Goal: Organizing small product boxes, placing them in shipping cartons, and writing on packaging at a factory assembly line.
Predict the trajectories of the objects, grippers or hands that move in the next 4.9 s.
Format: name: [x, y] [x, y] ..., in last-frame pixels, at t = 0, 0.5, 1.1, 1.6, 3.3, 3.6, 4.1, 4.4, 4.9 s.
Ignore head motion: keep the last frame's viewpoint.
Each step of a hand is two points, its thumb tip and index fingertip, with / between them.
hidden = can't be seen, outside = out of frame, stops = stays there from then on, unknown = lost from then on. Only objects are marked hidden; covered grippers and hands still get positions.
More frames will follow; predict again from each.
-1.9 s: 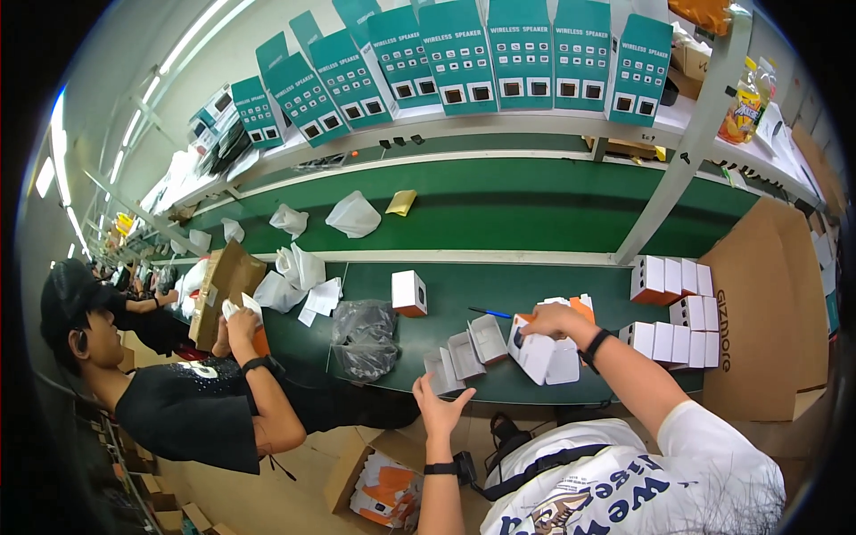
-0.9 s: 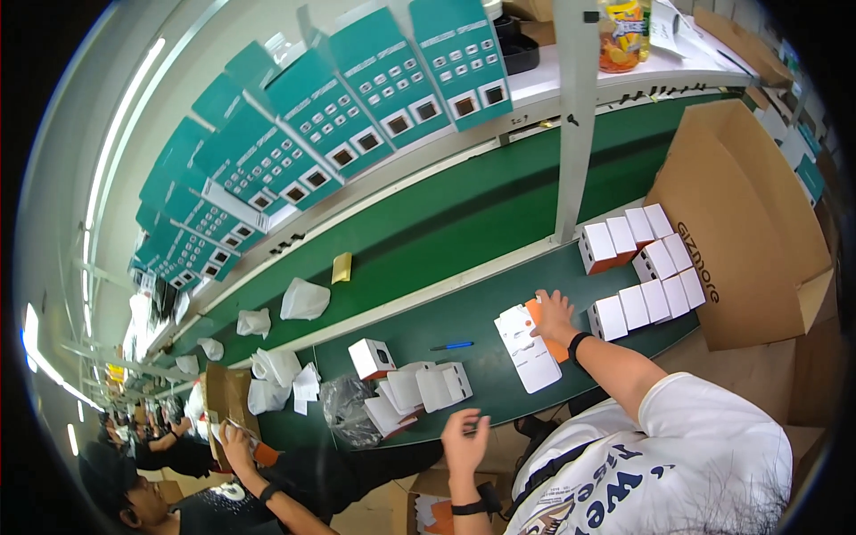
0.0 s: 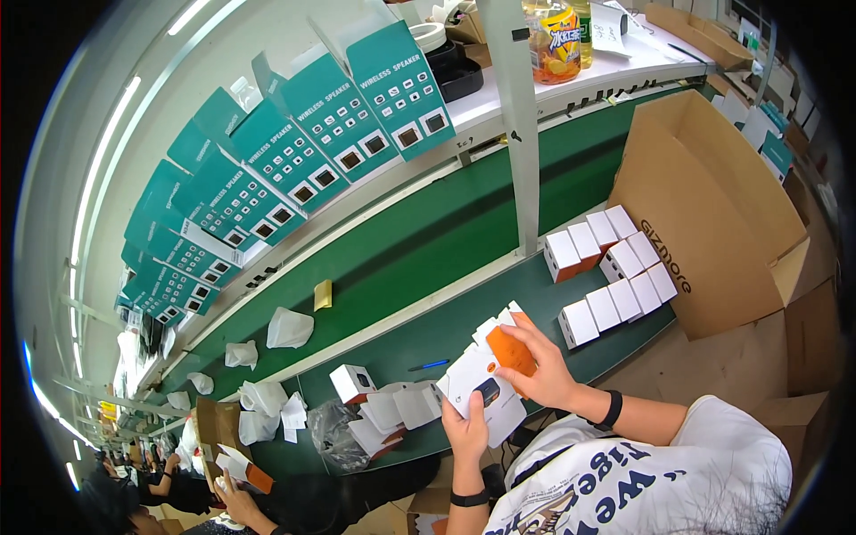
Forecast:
white and orange product box: [487, 374] [455, 434] [459, 446] [457, 447] [456, 406] [439, 392] stops
white and orange product box: hidden [504, 348] [504, 348] [504, 348] [504, 348] [505, 352] [513, 355] [496, 367] [475, 416]
left hand: [474, 392]/[460, 376] [485, 428]/[420, 402] [490, 432]/[457, 441] [480, 429]/[452, 430] [483, 424]/[455, 414] [464, 427]/[449, 430] [507, 421]/[497, 414] [508, 405]/[477, 390] [492, 412]/[480, 400]
right hand: [503, 370]/[507, 328] [487, 450]/[485, 403] [488, 447]/[484, 408] [483, 450]/[485, 424] [435, 372]/[455, 378] [491, 352]/[500, 317] [512, 353]/[518, 317] [507, 348]/[512, 336] [503, 400]/[516, 367]

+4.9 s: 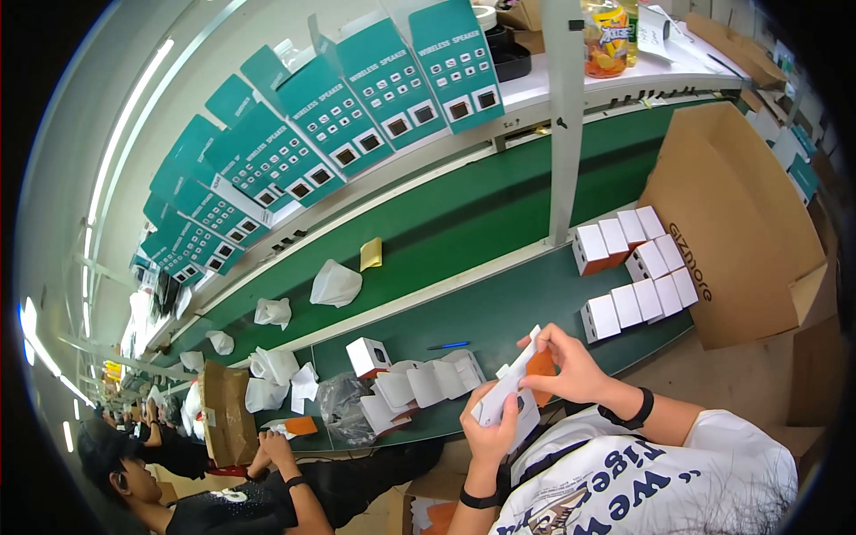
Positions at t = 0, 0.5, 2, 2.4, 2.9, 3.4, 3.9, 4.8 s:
white and orange product box: [514, 388] [494, 418] [483, 427] [497, 431] [495, 425] [497, 422] [502, 415] [469, 436]
left hand: [513, 396]/[501, 383] [510, 421]/[467, 390] [497, 426]/[461, 419] [507, 430]/[477, 432] [497, 421]/[470, 427] [498, 429]/[460, 425] [542, 430]/[486, 438] [498, 452]/[475, 457]
right hand: [525, 384]/[542, 352] [521, 411]/[534, 376] [512, 428]/[506, 381] [518, 454]/[512, 416] [502, 444]/[494, 394] [508, 441]/[503, 411] [510, 410]/[507, 392] [484, 444]/[466, 404]

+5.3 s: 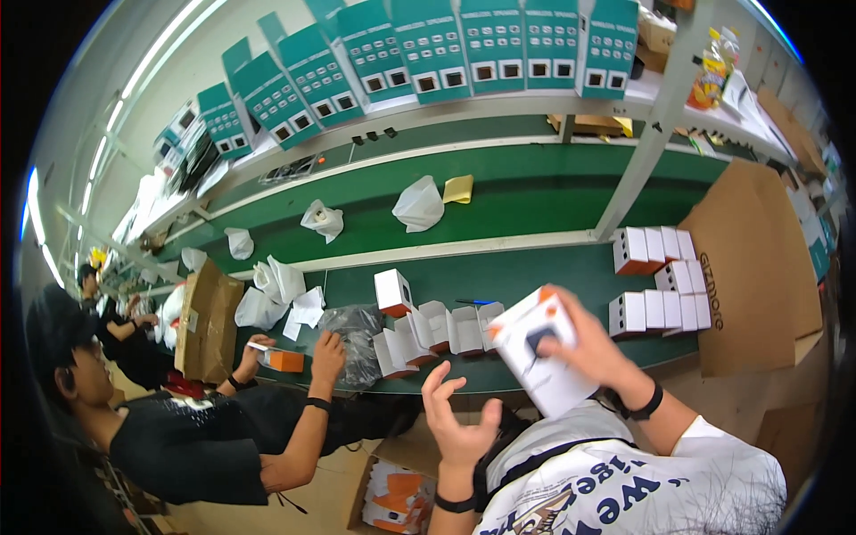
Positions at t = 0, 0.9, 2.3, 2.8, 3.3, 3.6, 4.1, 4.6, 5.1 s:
white and orange product box: [544, 350] [532, 316] stops
stack of flat box blanks: hidden hidden [401, 478] [391, 512] [510, 476] [538, 465] [517, 482] [488, 484] outside
stack of flat box blanks: hidden hidden [416, 508] [416, 508] [416, 508] [436, 504] [437, 506] [393, 530] outside
left hand: [497, 397]/[462, 381] [566, 533]/[571, 530] [405, 473]/[405, 476] [387, 520]/[382, 519] [455, 505]/[431, 502] [441, 519]/[428, 508] [434, 519]/[436, 520] outside outside
right hand: [540, 350]/[550, 287] [549, 265]/[549, 273] [498, 354]/[483, 336] [460, 374]/[449, 359] [510, 477]/[514, 459] [534, 463]/[544, 447] [510, 479]/[523, 465] [486, 484]/[493, 467] outside/[389, 534]

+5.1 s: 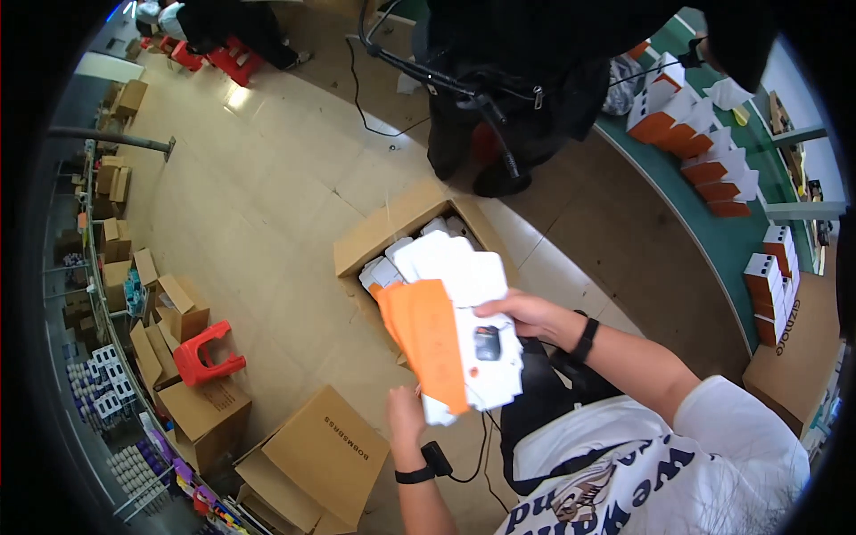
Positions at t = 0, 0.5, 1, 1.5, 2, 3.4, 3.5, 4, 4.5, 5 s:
stack of flat box blanks: [448, 325] [400, 335] [298, 225] [232, 191] [391, 281] [730, 299] [742, 300] hidden hidden hidden
stack of flat box blanks: [428, 349] [466, 413] [429, 413] [437, 438] [419, 441] hidden hidden hidden hidden hidden
left hand: [433, 399]/[421, 393] [445, 413]/[426, 401] [422, 434]/[402, 419] [431, 457]/[418, 454] [425, 463]/[408, 460] unknown
right hand: [473, 311]/[457, 299] [408, 327]/[397, 325] [306, 223]/[298, 218] [234, 181]/[232, 181] [392, 281]/[389, 273] [748, 364]/[757, 342] [762, 360]/[777, 334] [780, 304]/[780, 304] [779, 291]/[783, 290] [786, 318]/[789, 315]

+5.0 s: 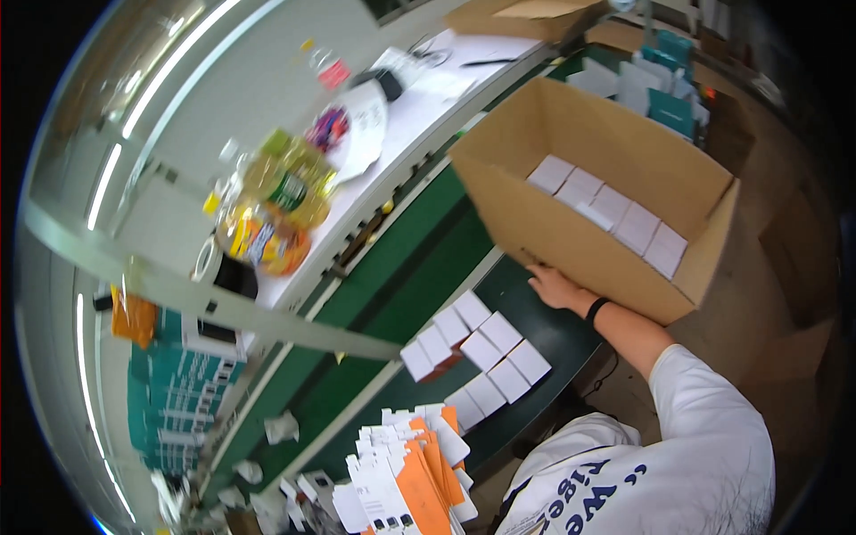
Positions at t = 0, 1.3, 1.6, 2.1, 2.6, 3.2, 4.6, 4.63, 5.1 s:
stack of flat box blanks: hidden hidden [480, 457] [463, 440] [453, 445] [446, 439] stops
stack of flat box blanks: hidden hidden [427, 504] [438, 488] [428, 486] stops
large Gizmore shipping carton: [595, 201] [586, 219] stops
row of four closed white boxes: [444, 336] [447, 332] [460, 317] [469, 303] stops
blue pen: hidden [367, 463] [367, 463] [367, 463] [367, 463] [378, 457] [464, 408] [463, 411] [468, 415]
right hand: [531, 281]/[528, 266] [419, 401]/[408, 386] [444, 373]/[438, 368] [464, 445]/[449, 430] [443, 433]/[433, 415] [379, 462]/[375, 453] [445, 417]/[445, 416] [445, 424]/[447, 421] [448, 442]/[456, 430]

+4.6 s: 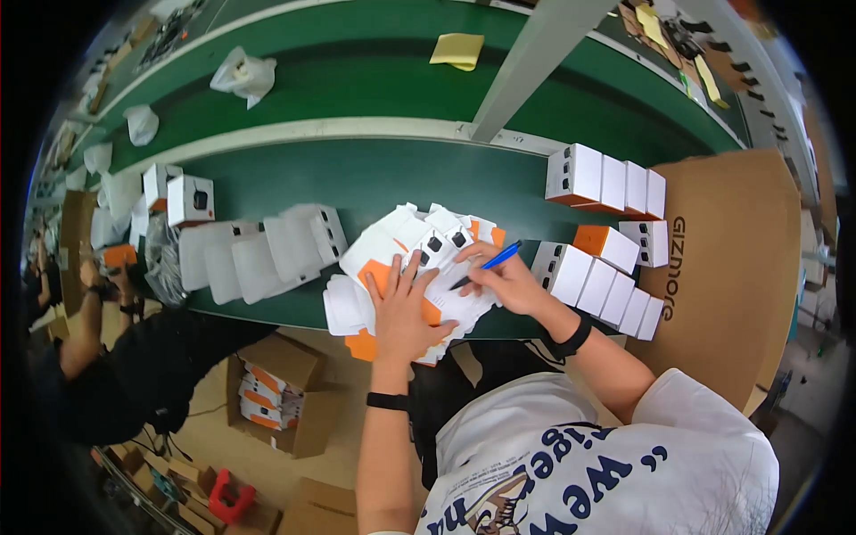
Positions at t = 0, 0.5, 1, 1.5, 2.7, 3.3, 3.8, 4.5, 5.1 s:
blue pen: [488, 263] [488, 273] [514, 279] [523, 259] [497, 288] [490, 292] [590, 223] [497, 290] [505, 287]
flat white and orange box blank: [411, 262] [411, 262] [411, 262] [425, 255] [465, 205] stops
flat white and orange box blank: hidden hidden hidden hidden [415, 270] [418, 276] [491, 194] [476, 195] [476, 195]
left hand: [450, 321]/[433, 272] [456, 315]/[439, 271] [455, 317]/[441, 273] [463, 314]/[398, 271] unknown
right hand: [473, 266]/[473, 263] [444, 287]/[469, 282] [452, 282]/[466, 280] [467, 261]/[493, 252] [445, 294]/[468, 293] [449, 288]/[476, 263] [546, 194]/[572, 194] [445, 291]/[463, 294] [464, 268]/[474, 265]

